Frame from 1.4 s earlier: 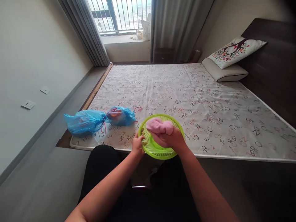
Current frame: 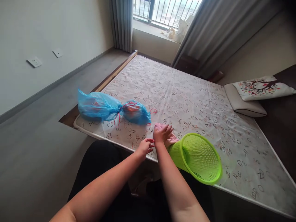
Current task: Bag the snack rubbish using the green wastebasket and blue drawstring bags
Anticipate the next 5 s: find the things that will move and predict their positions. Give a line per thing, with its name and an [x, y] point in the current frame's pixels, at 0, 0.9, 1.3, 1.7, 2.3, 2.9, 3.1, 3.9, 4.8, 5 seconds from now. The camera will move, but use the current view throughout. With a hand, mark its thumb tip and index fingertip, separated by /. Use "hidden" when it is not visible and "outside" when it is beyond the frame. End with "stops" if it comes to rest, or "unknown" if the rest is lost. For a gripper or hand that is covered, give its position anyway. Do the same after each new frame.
pink cloth: [164, 131] hidden hidden [189, 162] [189, 162] hidden hidden hidden hidden hidden
smaller blue drawstring bag: [136, 113] [160, 125] [156, 190] [167, 213] outside [167, 195] [163, 170] [162, 140] [170, 139] [171, 142]
left hand: [151, 146]/[152, 141] [147, 136]/[144, 125] [164, 173]/[156, 160] [189, 216]/[174, 192] unknown
right hand: [159, 128]/[168, 124] [165, 134]/[163, 130] [191, 174]/[186, 157] [199, 218]/[191, 186] outside [212, 191]/[204, 168] [187, 165]/[184, 159] [187, 135]/[186, 133] [194, 129]/[193, 131] [185, 131]/[184, 131]

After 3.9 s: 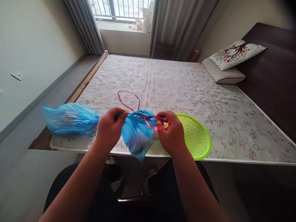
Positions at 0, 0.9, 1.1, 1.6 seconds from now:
smaller blue drawstring bag: [138, 134] [144, 130] [145, 133] [137, 133]
left hand: [126, 113]/[126, 114] [113, 115]/[113, 104] [134, 124]/[133, 110] [108, 104]/[108, 111]
right hand: [156, 120]/[154, 119] [162, 112]/[163, 114] [152, 117]/[153, 117] [162, 117]/[158, 111]

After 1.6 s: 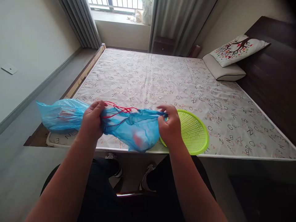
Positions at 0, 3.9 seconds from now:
smaller blue drawstring bag: [136, 129] [125, 135]
left hand: [105, 99]/[105, 107] [125, 110]/[120, 103]
right hand: [162, 114]/[158, 107] [135, 136]/[136, 129]

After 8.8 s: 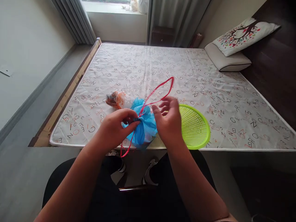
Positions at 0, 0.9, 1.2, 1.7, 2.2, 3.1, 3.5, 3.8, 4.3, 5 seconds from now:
larger blue drawstring bag: [142, 128] [134, 132] [138, 135] [139, 135] [141, 139] [139, 141] [139, 141] [139, 142] [140, 140] [139, 139]
left hand: [138, 123]/[137, 120] [128, 116]/[127, 114] [134, 122]/[136, 122] [134, 122]/[138, 123] [141, 124]/[142, 124] [136, 124]/[140, 121] [136, 127]/[142, 123] [138, 127]/[143, 129] [139, 126]/[145, 122] [133, 125]/[139, 126]
right hand: [154, 106]/[159, 99] [152, 115]/[148, 116] [149, 117]/[146, 118] [153, 116]/[149, 117] [150, 119]/[146, 119] [149, 125]/[145, 127] [150, 125]/[144, 126] [150, 126]/[145, 127] [150, 124]/[145, 126] [152, 123]/[148, 126]

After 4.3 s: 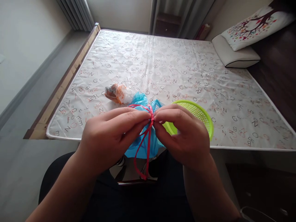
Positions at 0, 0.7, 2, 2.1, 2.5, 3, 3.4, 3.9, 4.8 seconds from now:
larger blue drawstring bag: [144, 139] [143, 137] [141, 136] [140, 136] [142, 138] [143, 133] [145, 134] [144, 134] [141, 134]
left hand: [142, 123]/[149, 118] [135, 121]/[142, 122] [140, 117]/[142, 115] [141, 119]/[143, 117] [139, 119]/[145, 123] [138, 118]/[144, 121] [139, 119]/[145, 123] [142, 119]/[148, 118] [140, 116]/[142, 116]
right hand: [155, 121]/[150, 123] [158, 120]/[153, 124] [152, 118]/[149, 117] [152, 118]/[149, 117] [152, 119]/[148, 118] [154, 117]/[147, 112] [155, 115]/[149, 115] [152, 117]/[147, 116] [147, 113]/[150, 115]

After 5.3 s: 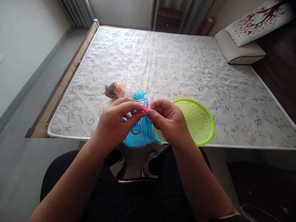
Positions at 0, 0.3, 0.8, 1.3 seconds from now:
larger blue drawstring bag: [141, 131] [139, 129] [128, 121] [134, 129]
left hand: [146, 114]/[143, 109] [124, 102]/[119, 110] [29, 82]/[32, 85] [125, 111]/[120, 98]
right hand: [147, 110]/[151, 111] [155, 111]/[154, 114] [174, 91]/[173, 108] [177, 128]/[176, 143]

